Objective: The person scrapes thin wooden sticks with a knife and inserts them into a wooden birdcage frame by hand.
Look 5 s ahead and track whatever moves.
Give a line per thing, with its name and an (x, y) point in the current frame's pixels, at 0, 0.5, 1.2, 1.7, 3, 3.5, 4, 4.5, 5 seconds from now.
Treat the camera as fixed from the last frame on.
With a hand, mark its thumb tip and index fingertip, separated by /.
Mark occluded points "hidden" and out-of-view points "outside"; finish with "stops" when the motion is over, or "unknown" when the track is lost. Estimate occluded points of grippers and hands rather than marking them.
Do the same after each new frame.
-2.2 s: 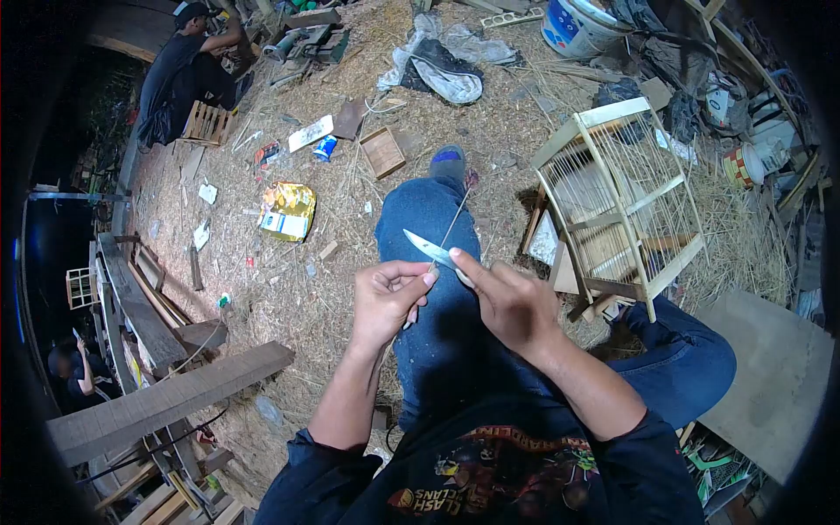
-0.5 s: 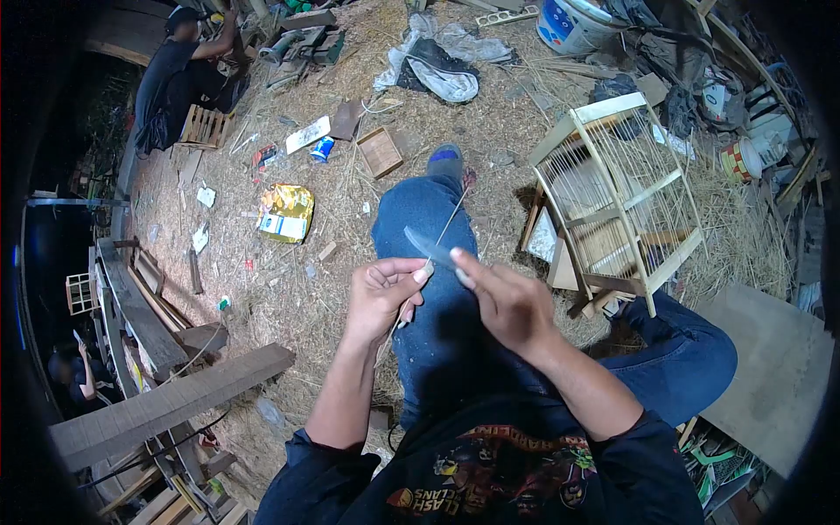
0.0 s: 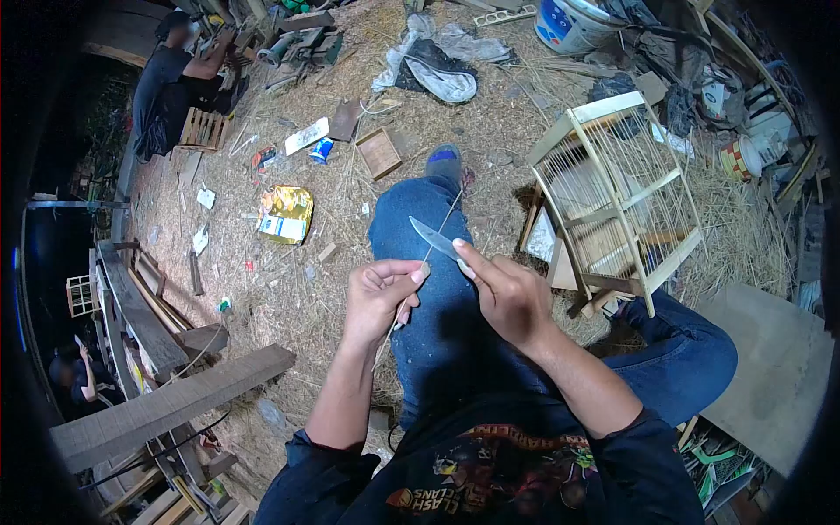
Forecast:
small knife with steel blade: (454, 252) (448, 269) (452, 262) (458, 252) (456, 237) (453, 240) (454, 258) (449, 280) (444, 291)
right hand: (476, 273)/(459, 244) (472, 288)/(453, 261) (473, 286)/(459, 255) (480, 275)/(463, 244) (478, 258)/(462, 228) (474, 263)/(457, 231) (472, 281)/(459, 250) (468, 301)/(454, 271) (469, 309)/(450, 280)

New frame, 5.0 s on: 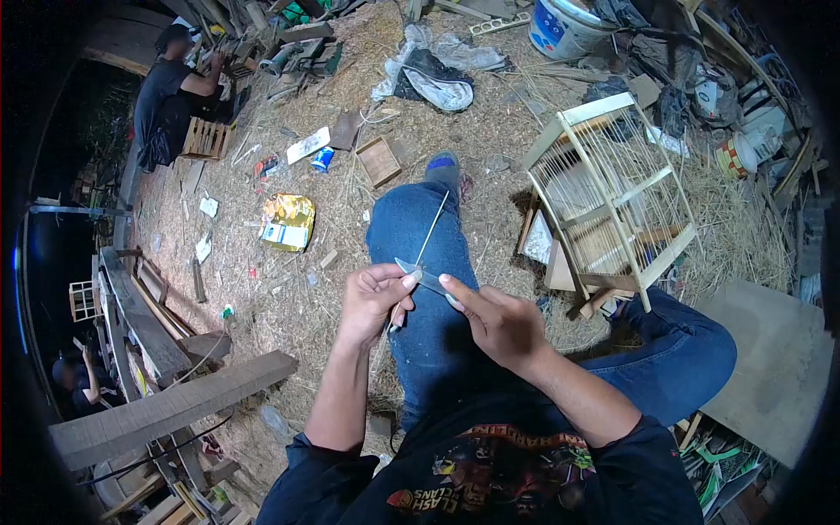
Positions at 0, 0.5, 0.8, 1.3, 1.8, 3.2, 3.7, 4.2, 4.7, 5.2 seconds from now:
small knife with steel blade: (441, 287) (446, 236) (446, 238) (447, 246) (448, 257) (451, 253) (443, 275) (451, 257) (444, 279) (439, 289)
thin wooden stick: (416, 266) (400, 293) (404, 290) stops
left hand: (414, 277)/(416, 274) (400, 293)/(407, 291) (409, 285)/(414, 288) stops
right hand: (466, 305)/(447, 277) (466, 257)/(450, 229) (465, 258)/(450, 231) (464, 268)/(450, 238) (462, 279)/(452, 249) (466, 275)/(455, 246) (461, 293)/(449, 267) (471, 278)/(457, 250) (465, 298)/(449, 273) (460, 309)/(443, 282)

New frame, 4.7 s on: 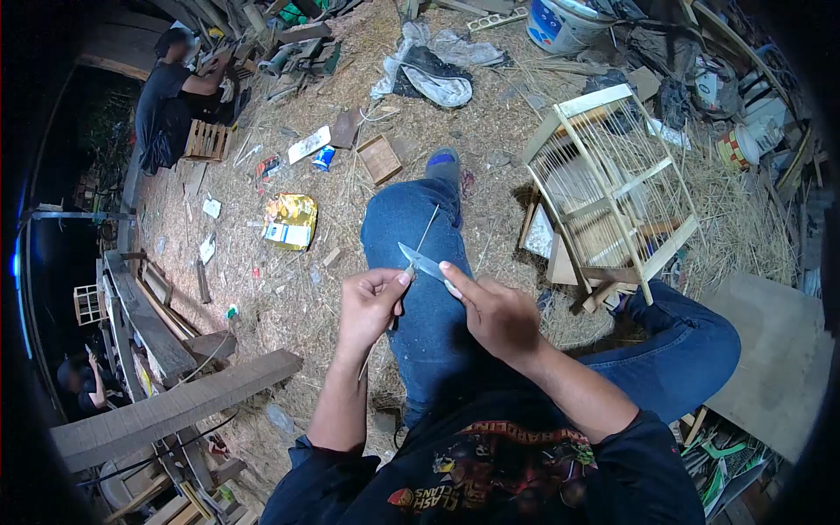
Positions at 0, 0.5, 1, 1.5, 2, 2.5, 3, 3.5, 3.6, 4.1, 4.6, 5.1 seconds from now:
small knife with steel blade: (442, 273) (438, 283) (436, 272) (435, 290) (476, 240) (503, 231) (554, 240) (585, 229) (594, 235) (581, 240) (522, 230) (446, 242)
thin wooden stick: (403, 283) (402, 282) (402, 283) (397, 284) (419, 303) (450, 302) (507, 288) (531, 286) (528, 286) (526, 285) (454, 284) (411, 276)
left hand: (408, 274)/(411, 280) (409, 276)/(412, 279) (408, 278)/(412, 280) (400, 276)/(408, 282) (406, 268)/(426, 291) (457, 278)/(462, 281) (496, 260)/(500, 277) (537, 278)/(537, 272) (535, 279)/(535, 272) (532, 268)/(533, 261) (455, 273)/(463, 271) (416, 266)/(415, 277)
right hand: (464, 292)/(447, 267) (459, 302)/(441, 276) (457, 293)/(441, 266) (446, 299)/(438, 268) (448, 246)/(457, 256) (475, 248)/(481, 255) (527, 239)/(522, 247) (561, 222)/(553, 235) (571, 219)/(559, 229) (545, 240)/(544, 249) (530, 246)/(531, 234) (462, 259)/(445, 231)

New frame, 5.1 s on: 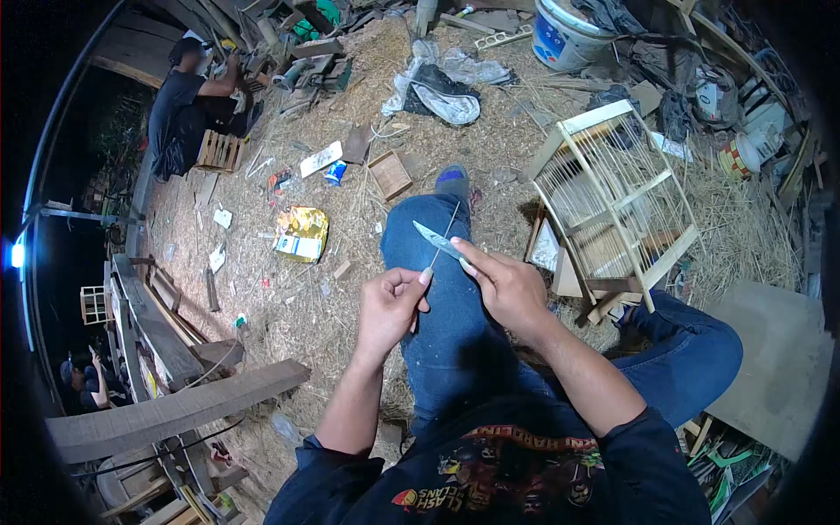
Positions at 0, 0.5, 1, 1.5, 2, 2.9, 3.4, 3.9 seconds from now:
small knife with steel blade: (457, 252) (457, 255) (458, 268) (460, 272) (452, 268) (447, 275) (447, 262) (443, 276)
thin wooden stick: (423, 285) (422, 286) (423, 286) (417, 291) (419, 285) (412, 287) (417, 269) (418, 269)
left hand: (428, 275)/(427, 286) (425, 279)/(425, 286) (426, 279)/(427, 285) (421, 291)/(421, 292) (421, 284)/(419, 287) (410, 296)/(408, 297) (413, 277)/(412, 283) (414, 278)/(413, 281)
right hand: (471, 269)/(456, 242) (474, 274)/(457, 246) (471, 288)/(459, 260) (475, 290)/(462, 261) (470, 286)/(454, 258) (465, 293)/(449, 264) (463, 284)/(448, 256) (460, 295)/(447, 265)

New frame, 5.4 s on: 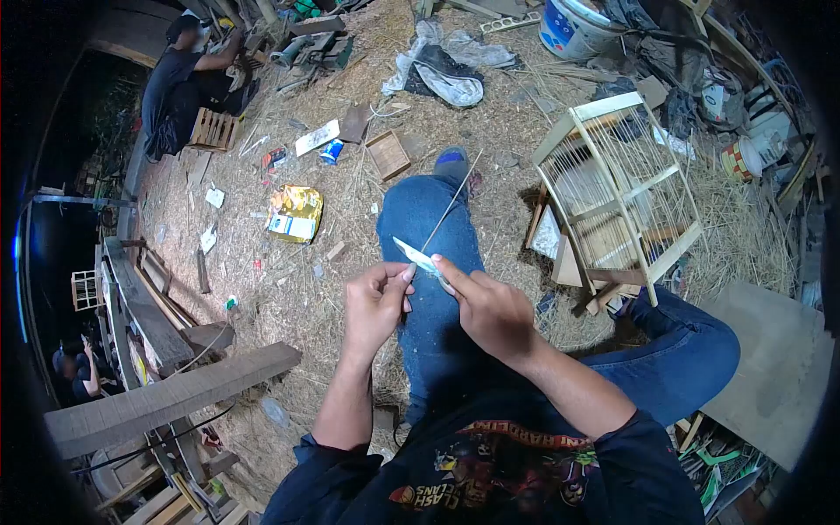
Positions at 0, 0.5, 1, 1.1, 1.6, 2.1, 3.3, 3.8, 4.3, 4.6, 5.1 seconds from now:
small knife with steel blade: (437, 270) (445, 262) (470, 226) (484, 220) (534, 208) (525, 208) (501, 237) (502, 244) (542, 210) (488, 206) (458, 231)
thin wooden stick: (421, 252) (408, 244) (458, 233) (465, 234) (487, 255) (474, 274) (466, 270) (470, 272) (460, 308) (446, 301) (416, 309)
left hand: (410, 270)/(411, 272) (399, 268)/(404, 267) (436, 280)/(441, 282) (440, 283)/(446, 287) (460, 298)/(466, 303) (475, 264)/(484, 247) (465, 261)/(482, 234) (472, 264)/(486, 235) (465, 287)/(484, 248) (450, 285)/(460, 248) (426, 274)/(432, 241)
right hand: (455, 288)/(441, 261) (424, 277)/(452, 255) (440, 244)/(444, 247) (453, 233)/(459, 246) (502, 200)/(501, 215) (508, 211)/(507, 214) (518, 252)/(517, 242) (516, 256)/(517, 249) (522, 216)/(523, 220) (466, 218)/(473, 227) (470, 236)/(480, 238)

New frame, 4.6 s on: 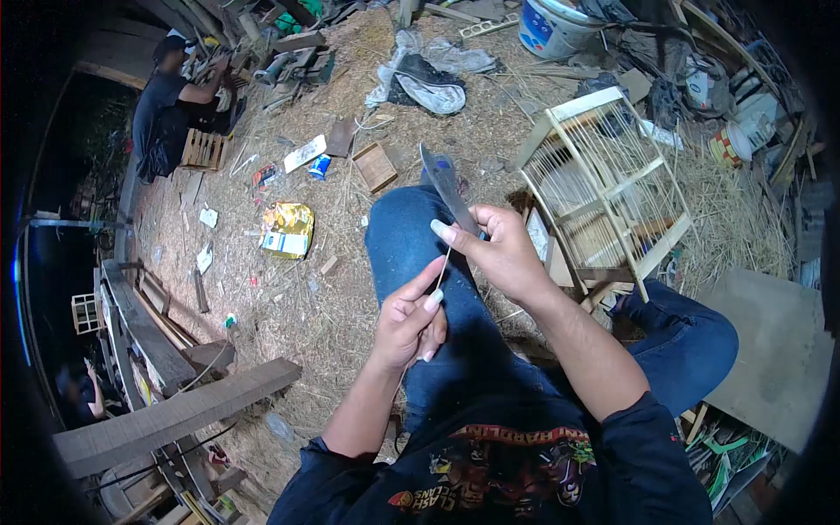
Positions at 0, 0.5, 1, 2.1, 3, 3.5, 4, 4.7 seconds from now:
small knife with steel blade: (463, 217) (436, 243) (437, 237) (436, 238) (433, 268) (432, 265) (435, 261) (443, 245)
thin wooden stick: (428, 312) (401, 322) (392, 317) (399, 318) (406, 309) stops
left hand: (432, 297)/(440, 259) (409, 287)/(413, 253) (408, 269)/(417, 261) (419, 268)/(424, 272) (421, 275)/(423, 273) (419, 272)/(424, 275) (421, 272)/(424, 273) (424, 272)/(425, 267)
right hand: (442, 230)/(451, 238) (447, 248)/(458, 248) (448, 244)/(462, 245) (453, 256)/(439, 228) (451, 283)/(440, 262) (455, 281)/(439, 262) (459, 277)/(443, 260) (466, 263)/(452, 246)

